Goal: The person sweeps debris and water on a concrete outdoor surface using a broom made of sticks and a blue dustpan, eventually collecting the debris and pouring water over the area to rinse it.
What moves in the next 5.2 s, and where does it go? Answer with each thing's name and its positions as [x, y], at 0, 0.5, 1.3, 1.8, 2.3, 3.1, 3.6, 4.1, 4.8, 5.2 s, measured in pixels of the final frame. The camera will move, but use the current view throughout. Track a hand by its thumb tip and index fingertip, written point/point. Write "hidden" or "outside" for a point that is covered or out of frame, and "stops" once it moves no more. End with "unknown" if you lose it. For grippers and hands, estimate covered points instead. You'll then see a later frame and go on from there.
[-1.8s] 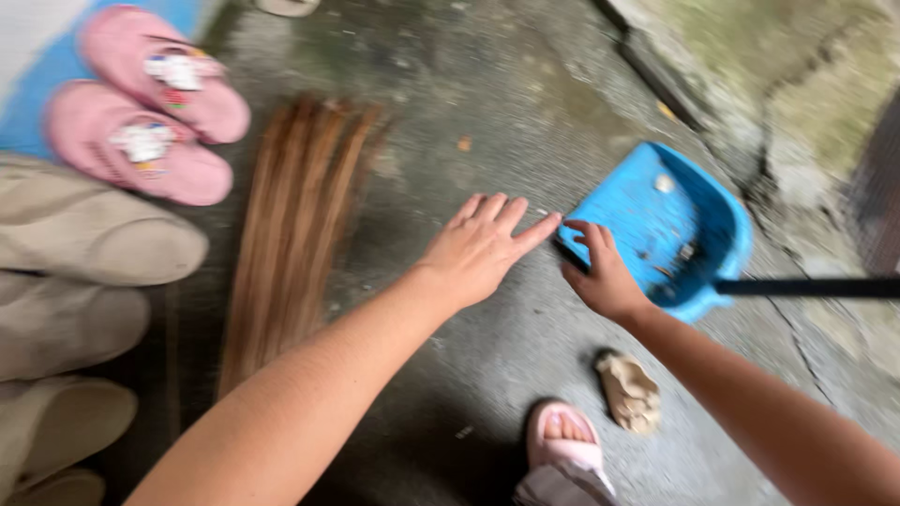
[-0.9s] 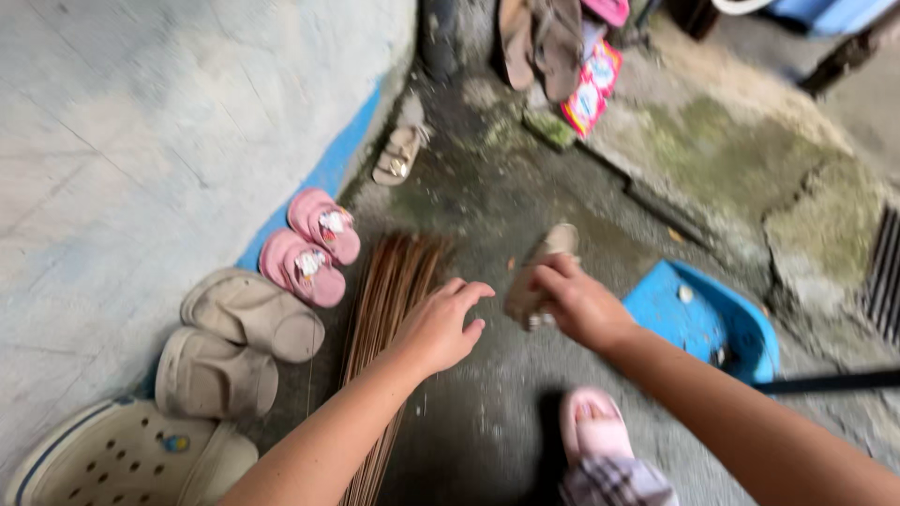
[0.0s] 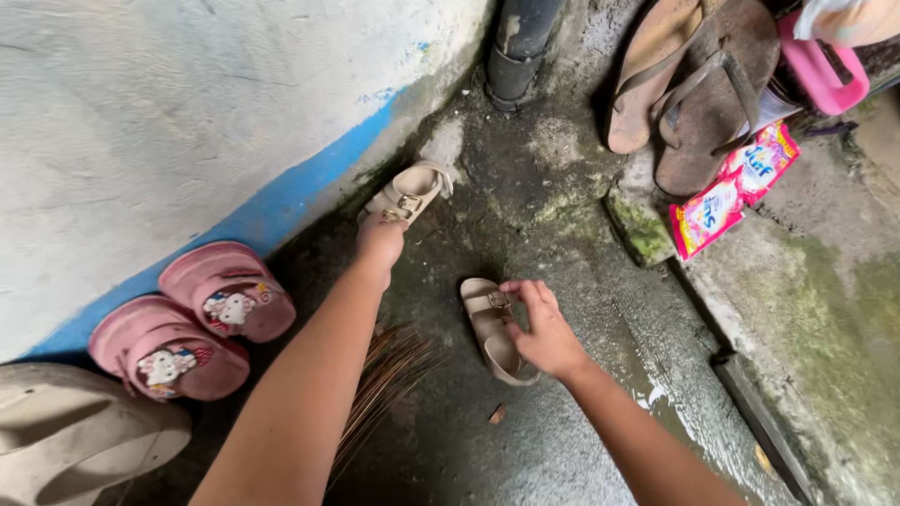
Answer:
stick broom: [363, 408] [363, 408] [363, 408] [363, 408] outside outside outside outside outside outside
small beige buckled sandal: [494, 330] [500, 337] [333, 212] [363, 236] stops
small beige buckled sandal: [406, 197] [420, 218] [308, 250] [309, 272] stops
left hand: [403, 226]/[397, 222] [400, 222]/[386, 210] [302, 258]/[288, 215] [202, 413]/[189, 345] outside unknown
right hand: [515, 331]/[502, 292] [503, 314]/[506, 295] [362, 238]/[331, 195] [296, 338]/[259, 266] outside outside unknown

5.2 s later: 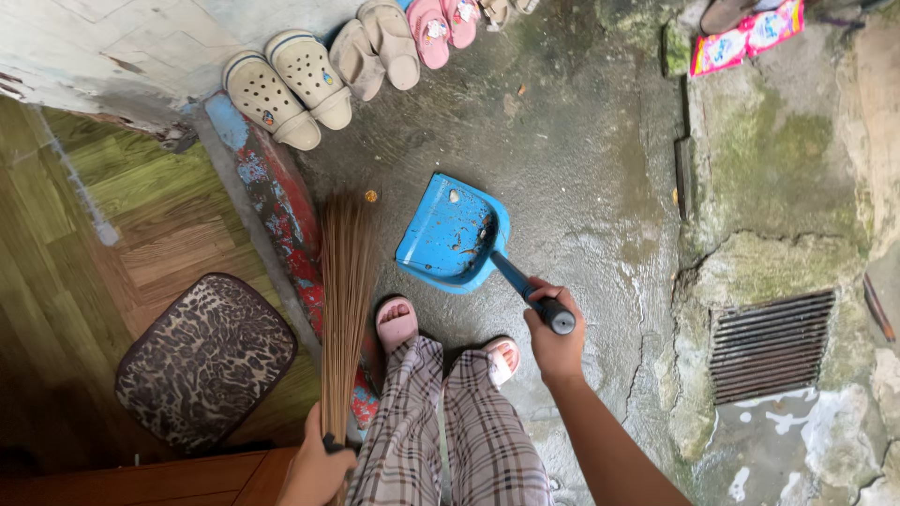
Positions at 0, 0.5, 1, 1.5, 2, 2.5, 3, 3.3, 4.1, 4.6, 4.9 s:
stick broom: [342, 330] [319, 326] [316, 330] [318, 332] stops
blue dustpan with long black handle: [453, 235] [410, 249] [406, 264] [400, 259] [400, 256] [394, 245] [400, 255] [403, 254] [402, 254] [399, 255] [394, 248]
left hand: [348, 456]/[308, 403] [304, 487]/[271, 432] [303, 487]/[269, 428] [303, 494]/[269, 434] [303, 497]/[273, 438] [300, 499]/[268, 439] [302, 503]/[271, 442] [300, 505]/[273, 444] [301, 505]/[272, 442] stops
right hand: [525, 314]/[534, 300] [444, 278]/[445, 266] [432, 244]/[430, 231] [447, 246]/[446, 232] [435, 236]/[434, 222] [427, 224]/[426, 211] [431, 223]/[429, 210] [435, 231]/[432, 219] [438, 238]/[435, 225] [430, 234]/[427, 222] [423, 222]/[420, 210]

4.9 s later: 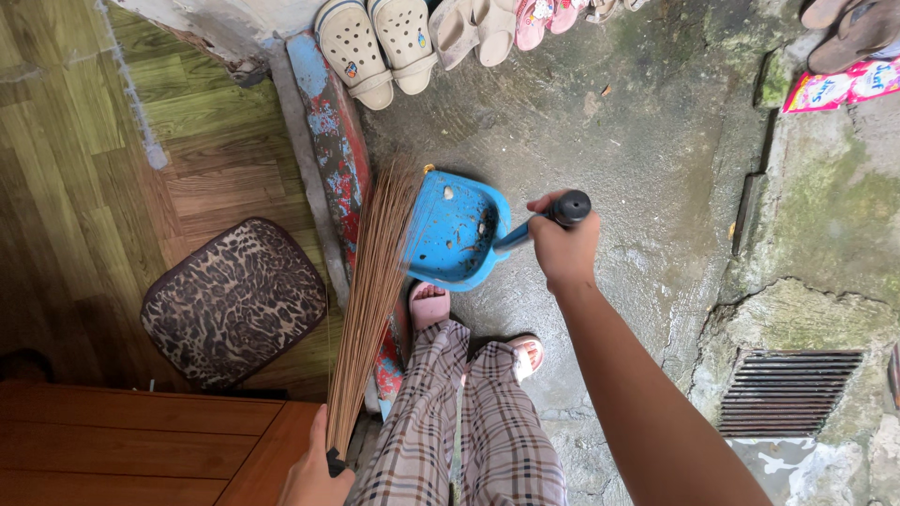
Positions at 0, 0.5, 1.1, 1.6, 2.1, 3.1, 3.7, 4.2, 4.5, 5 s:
stick broom: [366, 306] [366, 307] [383, 299] [385, 281] [428, 250] [592, 266] [641, 242] [676, 138] [708, 106] [714, 125]
blue dustpan with long black handle: [456, 231] [466, 233] [476, 231] [499, 222] [569, 228] [710, 293] [738, 254] [754, 219] [772, 232] [789, 254]
small round orange scrap: [429, 169] [429, 169] [459, 168] [484, 168] [595, 236] [722, 307] [735, 290] [745, 276] [752, 268] [750, 284]
left hand: [342, 471]/[316, 403] [339, 472]/[315, 405] [336, 457]/[324, 380] [310, 433]/[320, 356] [381, 363]/[380, 306] [504, 337]/[530, 283] [529, 247]/[569, 220] [552, 114]/[600, 101] [610, 146]/[645, 107] [624, 162]/[669, 118]
right hand: [536, 222]/[537, 209] [538, 218]/[538, 207] [547, 236]/[547, 225] [593, 268]/[600, 252] [679, 334]/[704, 324] [767, 396]/[792, 401] [781, 368]/[802, 377] [790, 356]/[811, 368] [779, 349]/[800, 364] [772, 361]/[793, 373]

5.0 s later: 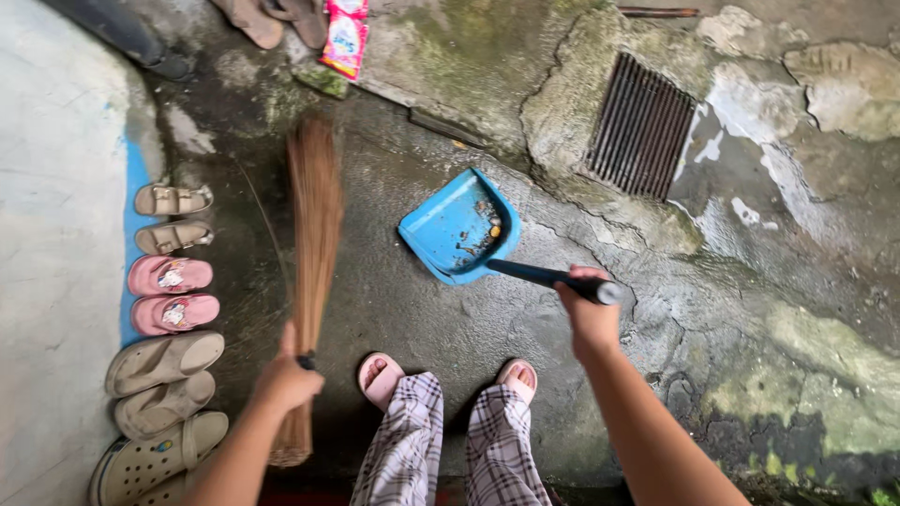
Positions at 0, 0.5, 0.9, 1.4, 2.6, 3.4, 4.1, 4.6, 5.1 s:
stick broom: [312, 267] [344, 292] [515, 344] [596, 330] [639, 319] [617, 306] [490, 352] [550, 431] [500, 465]
blue dustpan with long black handle: [461, 228] [543, 253] [613, 272] [652, 311] [673, 324] [680, 307] [669, 281] [634, 319] [622, 322]
small round orange scrap: [494, 232] [578, 259] [636, 276] [676, 320] [698, 332] [713, 311] [695, 258] [652, 292] [637, 293]
left hand: [314, 382]/[291, 313] [355, 431]/[315, 364] [498, 480]/[475, 406] [569, 441]/[550, 387] [618, 429]/[596, 372] [575, 427]/[566, 362] [571, 494]/[513, 465] outside outside
right hand: [557, 287]/[574, 276] [666, 312]/[692, 299] [695, 337]/[715, 331] [756, 422]/[775, 417] [772, 451]/[784, 447] [809, 429]/[828, 426] [799, 328]/[811, 317] [735, 326]/[742, 315] [729, 300]/[736, 287]

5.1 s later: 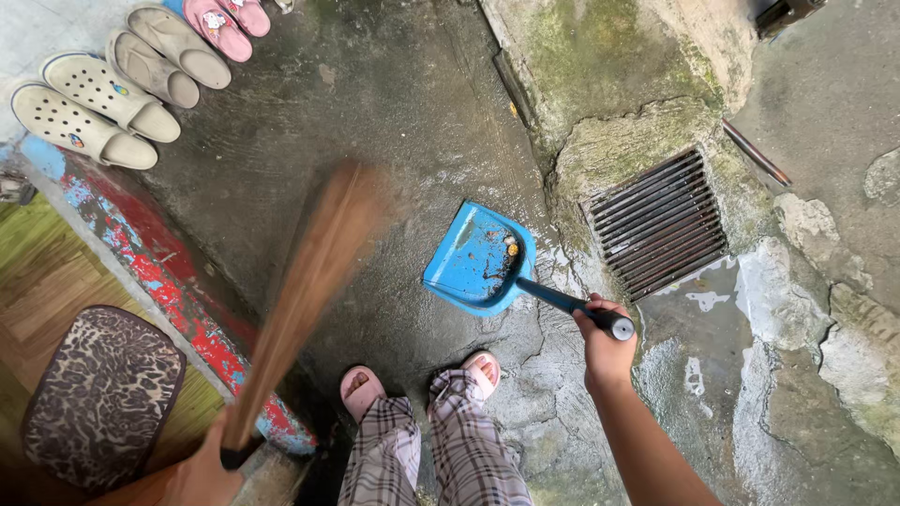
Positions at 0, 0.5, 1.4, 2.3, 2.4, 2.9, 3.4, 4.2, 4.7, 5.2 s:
stick broom: [300, 302] [319, 297] [323, 250] [357, 70] [345, 41] [357, 31] outside outside outside outside
blue dustpan with long black handle: [481, 261] [502, 258] [514, 252] [482, 84] [479, 73] [481, 38] outside outside outside outside
pink detergent sachet: outside outside outside outside outside outside outside [567, 47] [583, 34] [579, 26]
pink detergent sachet: outside outside outside outside outside outside outside outside outside [586, 21]
small round orange scrap: [512, 249] [534, 250] [551, 246] [512, 87] [509, 78] [511, 40] outside outside hidden hidden
left hand: [245, 456]/[221, 402] [302, 455]/[277, 396] [276, 386]/[261, 332] [263, 140]/[293, 97] [222, 103]/[257, 61] [223, 73]/[268, 33] [303, 16]/outside outside outside outside
right hand: [575, 315]/[589, 308] [604, 333]/[619, 327] [631, 318]/[648, 313] [572, 152]/[589, 151] [566, 143]/[583, 144] [604, 80]/[619, 78] outside outside outside outside

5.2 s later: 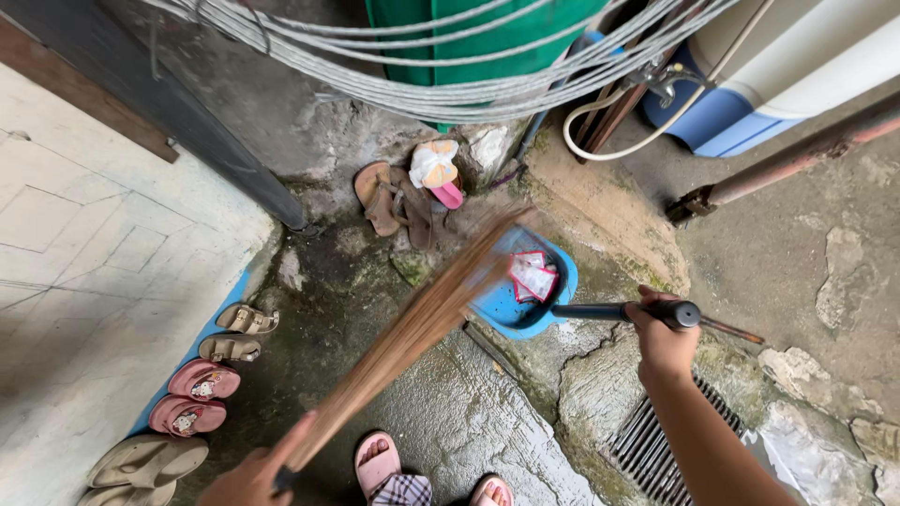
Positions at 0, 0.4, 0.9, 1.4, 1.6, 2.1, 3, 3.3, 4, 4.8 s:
stick broom: [394, 344] [360, 333] [368, 307] [327, 284] [369, 300] [372, 303] [385, 263] [411, 292] [438, 300] [431, 216]
blue dustpan with long black handle: [523, 284] [487, 256] [473, 252] [468, 251] [471, 252] [493, 288] [520, 294] [523, 286] [523, 286] [507, 255]
pink detergent sachet: [529, 281] [492, 251] [489, 244] [489, 244] [489, 245] [509, 284] [528, 293] [528, 288] [527, 287] [523, 273]
pink detergent sachet: [533, 274] [500, 238] [488, 224] [487, 225] [489, 225] [514, 269] [531, 280] [535, 277] [533, 276] [528, 265]
crumpled white and orange wrapper: [433, 163] [433, 163] [439, 163] [433, 168] [441, 170] [483, 257] [508, 265] [520, 258] [516, 260] [513, 246]
left hand: [295, 481]/[312, 403] [244, 487]/[270, 401] [276, 447]/[292, 366] [256, 458]/[248, 375] [283, 446]/[294, 366] [248, 450]/[271, 366] [310, 403]/[311, 325] [305, 441]/[319, 358] [338, 445]/[349, 370] [380, 234]/[404, 210]
right hand: [628, 308]/[647, 299] [603, 284]/[627, 274] [589, 265]/[611, 256] [597, 263]/[618, 254] [593, 259]/[613, 251] [621, 276]/[641, 274] [660, 303]/[672, 307] [622, 301]/[634, 303] [615, 306]/[635, 305] [514, 184]/[521, 181]

